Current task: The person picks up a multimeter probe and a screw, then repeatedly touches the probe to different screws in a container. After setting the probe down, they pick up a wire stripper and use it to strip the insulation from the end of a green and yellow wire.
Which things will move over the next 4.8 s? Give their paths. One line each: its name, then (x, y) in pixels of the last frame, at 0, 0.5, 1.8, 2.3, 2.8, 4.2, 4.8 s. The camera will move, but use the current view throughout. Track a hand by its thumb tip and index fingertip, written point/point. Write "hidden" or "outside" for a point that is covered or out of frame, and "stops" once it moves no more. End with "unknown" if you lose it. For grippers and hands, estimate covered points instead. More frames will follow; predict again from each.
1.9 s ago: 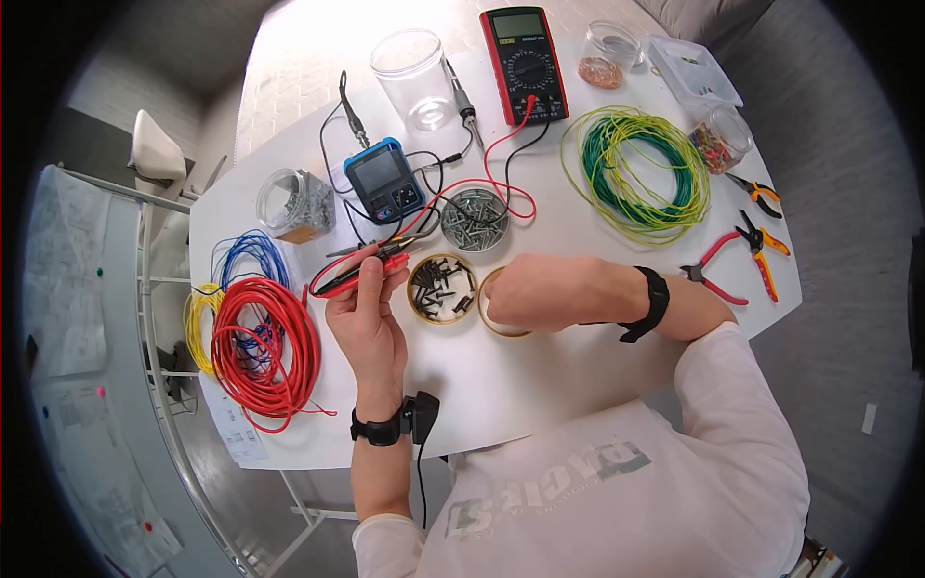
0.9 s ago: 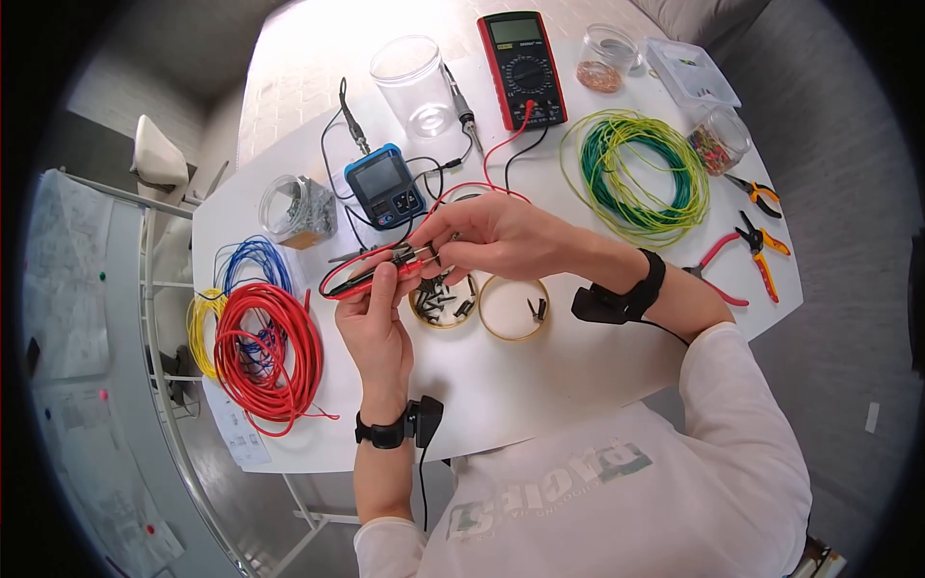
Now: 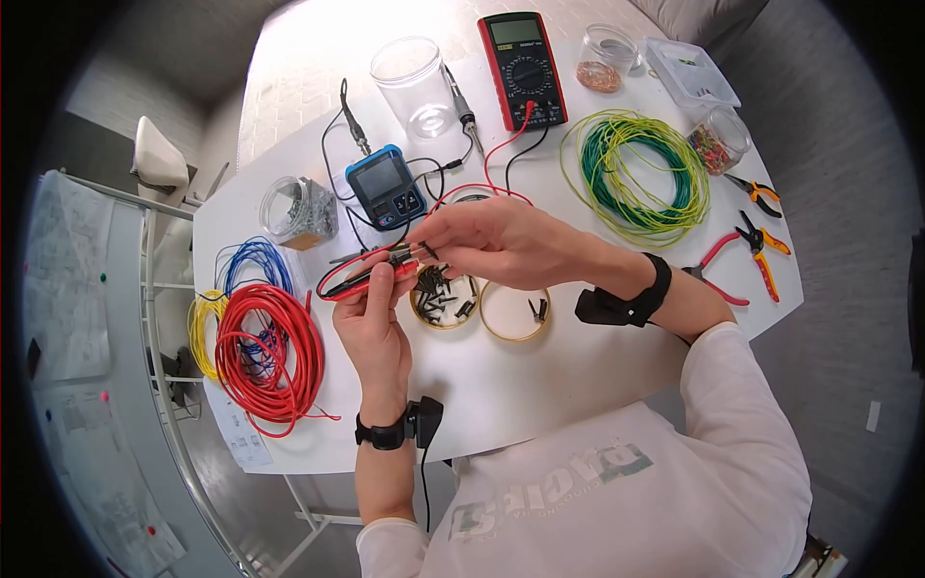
black screw: (533, 309) (533, 309) (441, 253) (438, 254) (436, 251) hidden hidden
right hand: (448, 259)/(415, 247) (501, 292)/(495, 289) (449, 253)/(428, 252) (450, 253)/(420, 246) (453, 254)/(418, 246) (531, 291)/(533, 288) (503, 293)/(496, 290)

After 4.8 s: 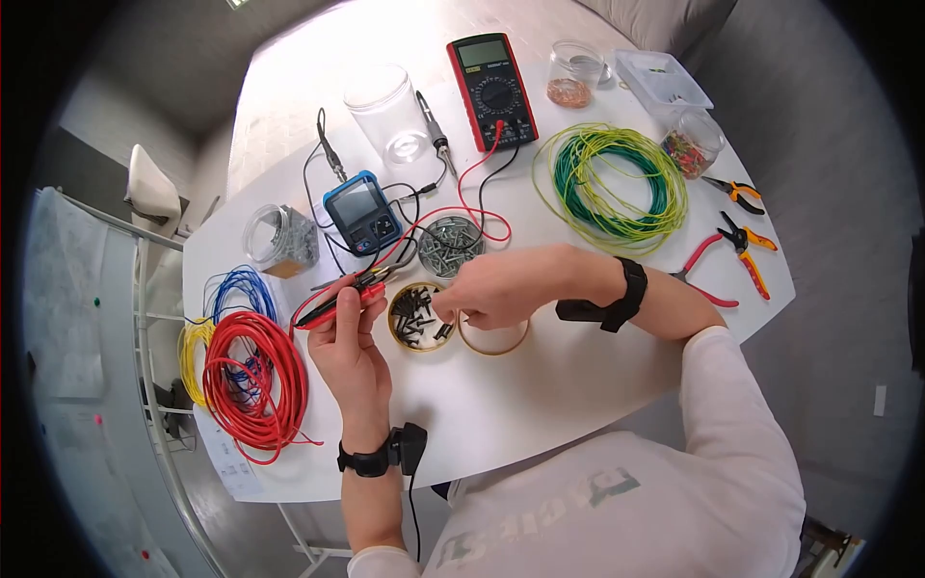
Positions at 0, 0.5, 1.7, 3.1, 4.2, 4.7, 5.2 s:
black screw: (517, 323) (517, 323) (517, 323) (402, 284) (398, 287) (396, 288) hidden
left hand: (342, 294)/(349, 276) (352, 296)/(358, 277) (348, 297)/(354, 279) (360, 298)/(367, 278) unknown
right hand: (479, 311)/(473, 309) (416, 274)/(386, 270) (423, 277)/(380, 256) (422, 279)/(391, 278) (430, 270)/(384, 262) (431, 269)/(383, 257) (429, 273)/(392, 266)

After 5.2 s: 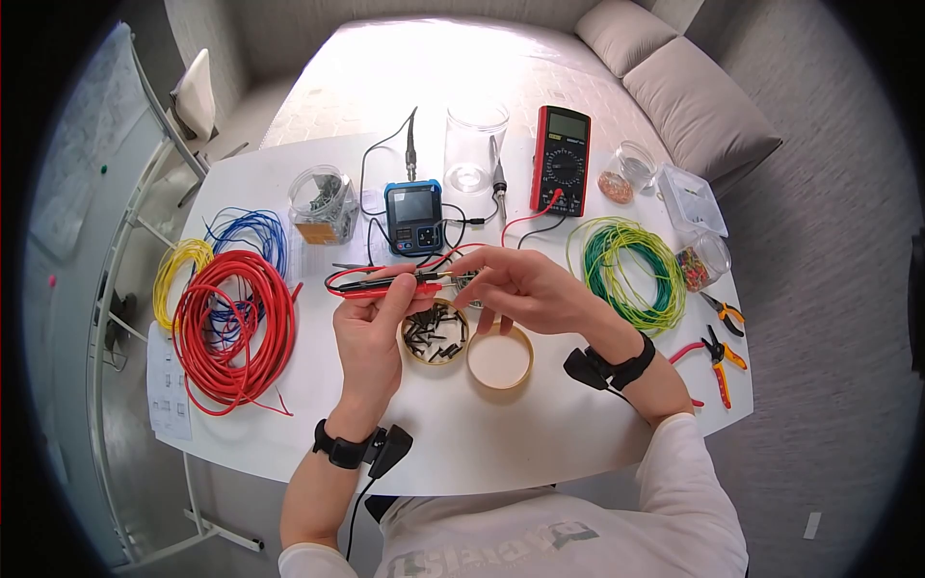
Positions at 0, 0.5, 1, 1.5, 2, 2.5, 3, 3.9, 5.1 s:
shallow gold-rimmed lid: (500, 357) (500, 357) (500, 357) (500, 357) (500, 357) (499, 356) (484, 291) stops
round clear container of silver screws: (470, 283) (473, 280) (472, 282) (507, 301) (559, 373) (560, 379) (562, 385) (507, 367) (495, 360)
right hand: (485, 288)/(454, 270) (494, 313)/(495, 309) (505, 304)/(506, 301) (542, 321)/(545, 317) (581, 399)/(582, 393) (510, 394)/(516, 380) (507, 321)/(505, 311) (525, 342)/(527, 336) (485, 341)/(496, 335)

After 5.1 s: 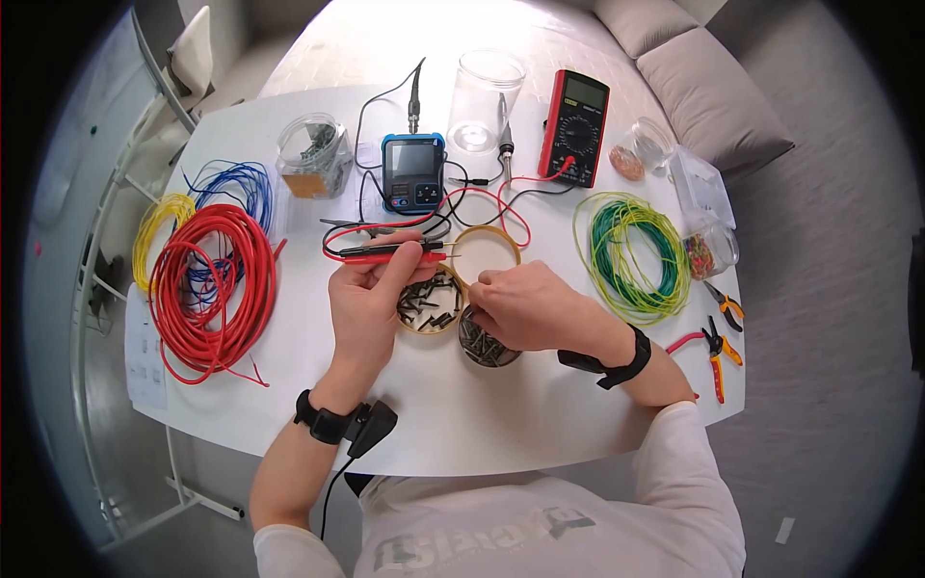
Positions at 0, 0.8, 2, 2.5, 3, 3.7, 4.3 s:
red and black multimeter probes: (392, 253) (395, 244) (432, 232) (429, 231) (420, 229) (397, 221) (369, 208)
left hand: (410, 248)/(416, 232) (413, 237)/(420, 225) (448, 230)/(453, 218) (445, 228)/(449, 216) (439, 224)/(442, 214) (413, 212)/(418, 202) (376, 199)/(386, 188)
right hand: (483, 312)/(494, 307) (499, 299)/(496, 292) (519, 243)/(488, 225) (525, 242)/(491, 222) (524, 232)/(507, 220) (489, 324)/(491, 315) (489, 324)/(489, 316)

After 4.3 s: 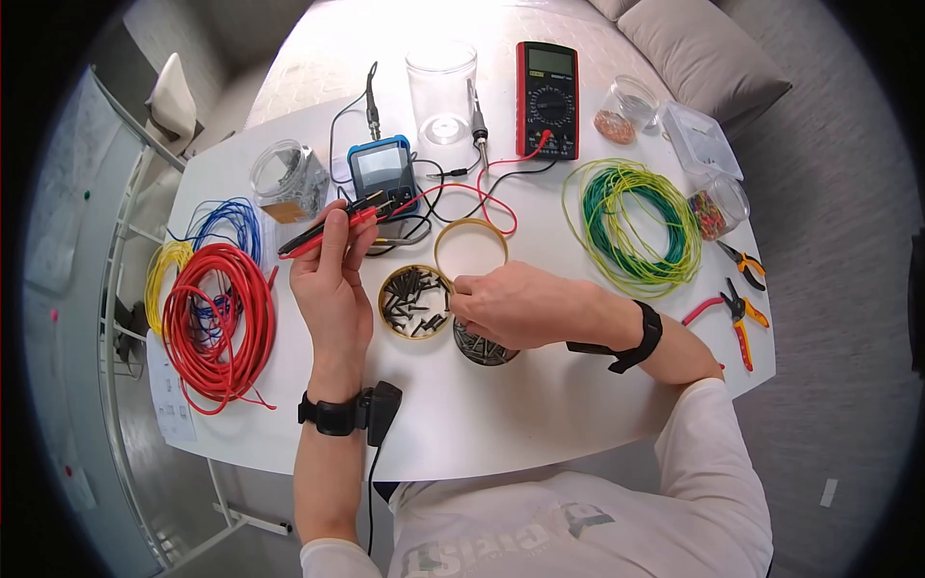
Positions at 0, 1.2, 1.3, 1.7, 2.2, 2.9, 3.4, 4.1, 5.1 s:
red and black multimeter probes: (331, 228) (320, 227) (327, 228) (359, 236) (369, 240) (381, 243) (394, 244) (398, 244) (390, 247)
left hand: (334, 218)/(345, 204) (316, 219)/(335, 204) (325, 221)/(344, 205) (365, 225)/(381, 210) (381, 230)/(394, 215) (395, 232)/(404, 220) (404, 236)/(413, 226) (409, 240)/(418, 228) (402, 237)/(410, 225)
right hand: (477, 322)/(477, 313) (455, 230)/(461, 229) (467, 244)/(472, 243) (470, 290)/(474, 287) (479, 338)/(481, 326) (480, 314)/(478, 308) (479, 232)/(457, 222) (484, 240)/(451, 225) (477, 338)/(482, 324)

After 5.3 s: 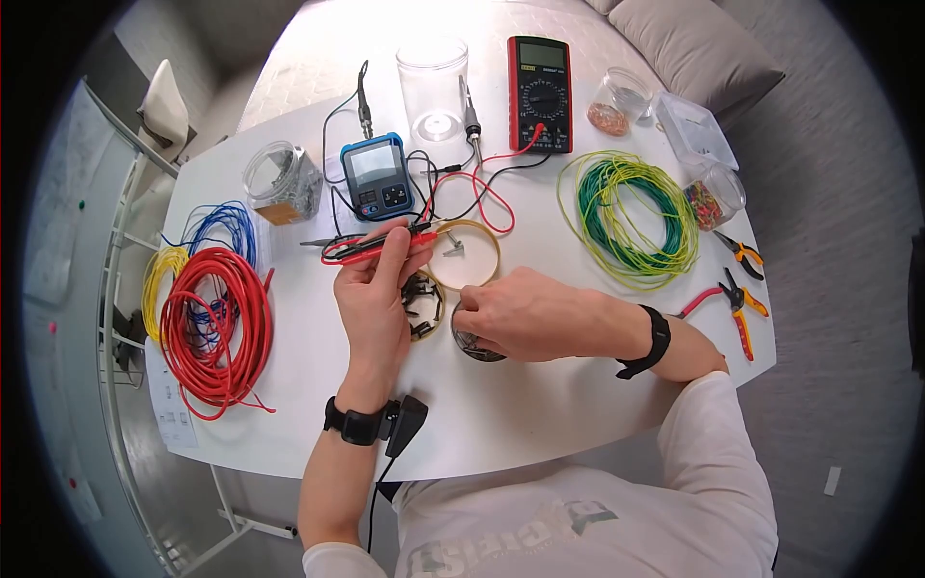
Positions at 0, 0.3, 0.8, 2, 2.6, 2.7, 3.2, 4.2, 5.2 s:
right hand: (485, 333)/(486, 322) (483, 328)/(479, 316) (483, 323)/(474, 315) (476, 239)/(441, 221) (480, 239)/(465, 228) (485, 275)/(476, 268) (488, 321)/(490, 308) (476, 268)/(470, 266) (471, 248)/(444, 221)

